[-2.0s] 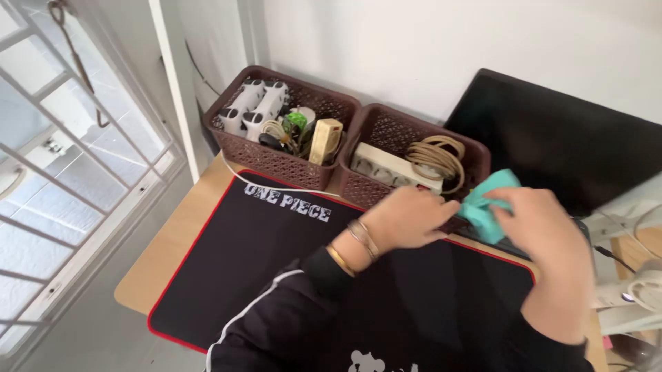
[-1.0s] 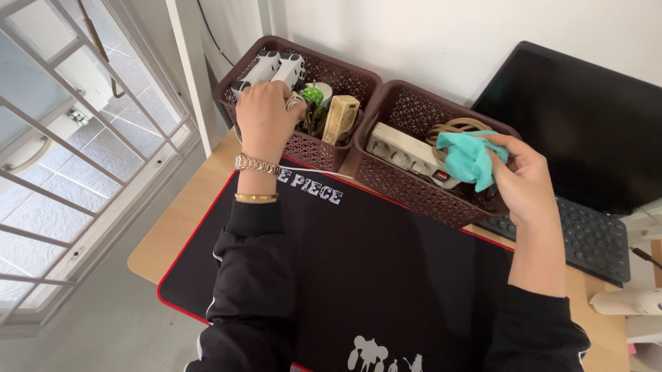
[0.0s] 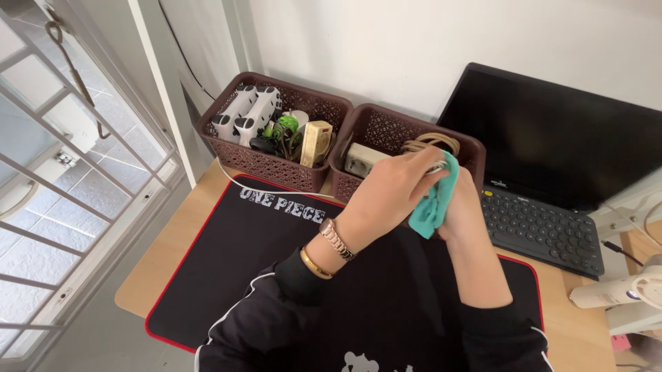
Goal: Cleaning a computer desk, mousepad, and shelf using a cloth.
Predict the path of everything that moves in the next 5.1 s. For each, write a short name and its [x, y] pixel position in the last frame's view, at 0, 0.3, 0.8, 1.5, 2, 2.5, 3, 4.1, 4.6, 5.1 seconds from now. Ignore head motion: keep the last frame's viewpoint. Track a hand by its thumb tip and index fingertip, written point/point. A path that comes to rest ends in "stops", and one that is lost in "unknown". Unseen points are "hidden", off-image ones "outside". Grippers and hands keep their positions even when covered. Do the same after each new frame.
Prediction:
teal cleaning cloth: [434, 199] [441, 152] [420, 163] [442, 160] [449, 153] [435, 158] [427, 166] [402, 175] [407, 167] [404, 168]
coiled white cable with yellow tie: [437, 167] [413, 147] [393, 136] [423, 143] [423, 142] [419, 152] [412, 150] [368, 110] [244, 96] [304, 110]
left hand: [443, 172]/[436, 156] [422, 147]/[424, 135] [400, 137]/[402, 128] [403, 140]/[409, 134] [397, 134]/[407, 130] [408, 144]/[415, 132] [414, 170]/[411, 144] [370, 118]/[373, 105] [262, 100]/[238, 74] [308, 118]/[302, 95]
right hand: [440, 158]/[423, 158] [469, 142]/[450, 141] [425, 161]/[427, 139] [441, 157]/[443, 150] [482, 144]/[460, 133] [433, 161]/[438, 145] [425, 167]/[425, 152] [412, 185]/[405, 175] [416, 173]/[410, 163] [415, 173]/[406, 163]

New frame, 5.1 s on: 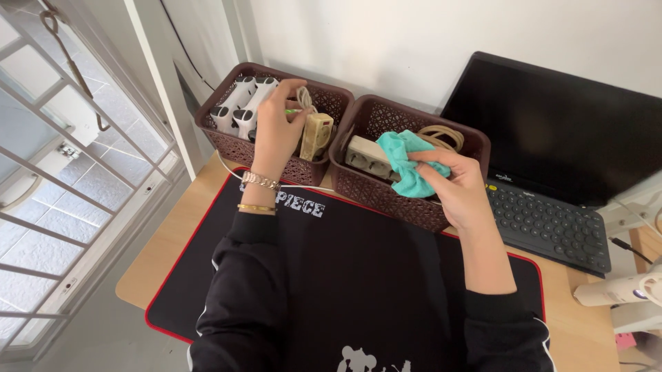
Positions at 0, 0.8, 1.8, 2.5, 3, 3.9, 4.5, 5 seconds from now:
teal cleaning cloth: [408, 162] [405, 168] [411, 157] [430, 166] [437, 166] [440, 144] [468, 158] [471, 168]
coiled white cable with yellow tie: [305, 102] [322, 114] hidden hidden hidden hidden hidden hidden
coiled black cable with green tie: hidden hidden [363, 144] [418, 148] [422, 143] [417, 171] [439, 152] [452, 160]
left hand: [309, 111]/[304, 86] [285, 108]/[301, 87] [371, 146]/[362, 139] [412, 147]/[404, 117] [421, 152]/[416, 133] [426, 171]/[432, 142] [431, 160]/[438, 142] [445, 176]/[445, 179]
right hand: [418, 168]/[410, 157] [414, 171]/[403, 163] [427, 161]/[414, 147] [418, 166]/[419, 140] [421, 157]/[430, 145] [440, 152]/[449, 116] [504, 136]/[477, 126] [468, 152]/[458, 153]

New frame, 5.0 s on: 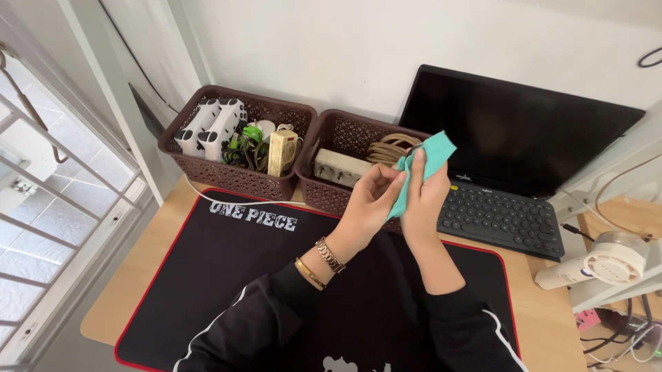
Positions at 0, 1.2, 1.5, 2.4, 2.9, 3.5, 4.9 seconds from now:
teal cleaning cloth: [424, 167] [426, 289] [431, 283] [425, 296] [409, 293] [417, 275] [421, 289]
coiled black cable with green tie: [405, 162] [427, 264] [417, 265] [417, 266] [408, 257] [422, 269] [415, 263]
left hand: [403, 178]/[403, 181] [420, 281]/[423, 273] [412, 276]/[416, 266] [416, 285]/[413, 268] [407, 275]/[403, 262] [415, 272]/[427, 269] [418, 277]/[431, 261]
right hand: [419, 153]/[412, 155] [433, 274]/[425, 267] [452, 282]/[458, 243] [428, 269]/[431, 273] [419, 269]/[413, 278] [415, 281]/[435, 293] [431, 263]/[415, 259]

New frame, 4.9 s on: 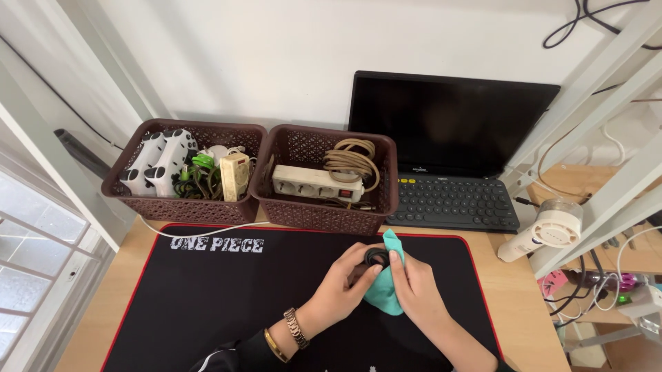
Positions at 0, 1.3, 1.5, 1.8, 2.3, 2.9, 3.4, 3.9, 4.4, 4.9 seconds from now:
teal cleaning cloth: [387, 281] [381, 280] [384, 282] [399, 266] [370, 287] [389, 299] [398, 280] [392, 279] [412, 257] [374, 285]
coiled black cable with green tie: [376, 257] [364, 254] [363, 257] [362, 257] [357, 273] [361, 272] [377, 268] [364, 271] [363, 252] [370, 264]
left hand: [380, 270]/[390, 252] [366, 254]/[368, 240] [367, 257]/[368, 245] [374, 264]/[373, 254] [371, 280]/[373, 270] [372, 282]/[376, 269] [367, 269]/[365, 261] [369, 275]/[370, 267] [356, 259]/[366, 251] [375, 282]/[368, 269]
right hand: [391, 254]/[377, 253] [386, 259]/[386, 283] [397, 252]/[387, 279] [420, 249]/[416, 237] [378, 260]/[375, 278] [384, 260]/[378, 278] [400, 251]/[379, 250] [388, 260]/[385, 267] [425, 237]/[403, 237] [378, 285]/[372, 266]

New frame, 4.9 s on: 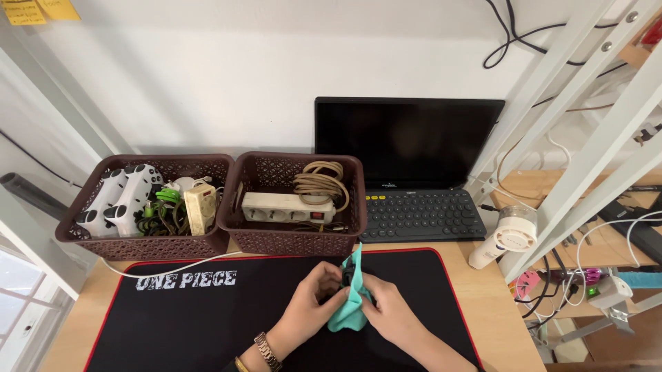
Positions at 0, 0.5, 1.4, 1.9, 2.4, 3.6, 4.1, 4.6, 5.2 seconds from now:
teal cleaning cloth: [351, 298] [366, 276] [357, 297] [369, 275] [377, 288] [381, 253] [358, 269] [352, 296] [274, 283]
coiled black cable with green tie: [344, 277] [327, 263] [329, 270] [344, 277] [345, 280] [334, 280] [339, 286] [140, 243] [131, 218]
left hand: [350, 295]/[343, 282] [333, 275]/[328, 252] [340, 273]/[342, 270] [350, 278]/[348, 268] [348, 282]/[346, 275] [325, 272]/[327, 265] [349, 298]/[350, 280] [167, 230]/[133, 230] [133, 220]/[111, 193]
right hand: [355, 297]/[347, 278] [375, 271]/[363, 255] [355, 286]/[356, 294] [376, 271]/[358, 262] [370, 276]/[362, 281] [393, 260]/[391, 251] [364, 290]/[360, 279] [364, 284]/[359, 284] [293, 282]/[277, 270]

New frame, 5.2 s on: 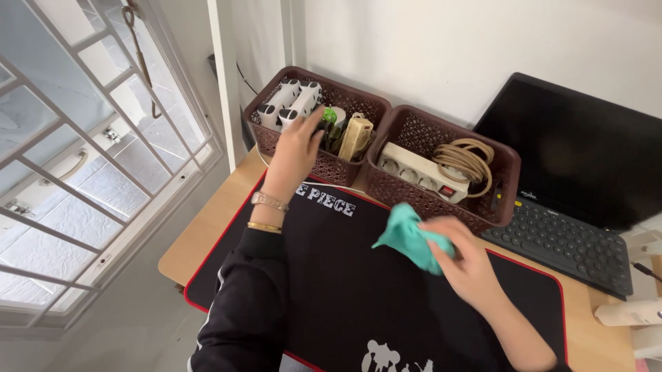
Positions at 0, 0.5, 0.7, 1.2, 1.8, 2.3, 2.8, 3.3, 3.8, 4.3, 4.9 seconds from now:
teal cleaning cloth: [412, 238] [375, 151] [391, 123] [366, 131] [361, 130] [361, 137] [354, 142] [351, 138] [370, 127] [348, 142] [342, 142]
left hand: [320, 130]/[318, 100] [336, 138]/[332, 122] [349, 142]/[340, 130] [348, 148]/[343, 136] [347, 148]/[344, 134] [347, 146]/[341, 131] [347, 154]/[338, 137] [344, 155]/[339, 134] [348, 150]/[337, 137] [347, 159]/[339, 141] [344, 158]/[338, 141]
right hand: [429, 246]/[421, 229] [389, 126]/[384, 126] [399, 122]/[418, 100] [356, 122]/[353, 115] [356, 125]/[351, 116] [367, 122]/[360, 116] [355, 128]/[348, 116] [346, 136]/[337, 123] [381, 115]/[379, 105] [345, 129]/[348, 133] [344, 138]/[336, 122]

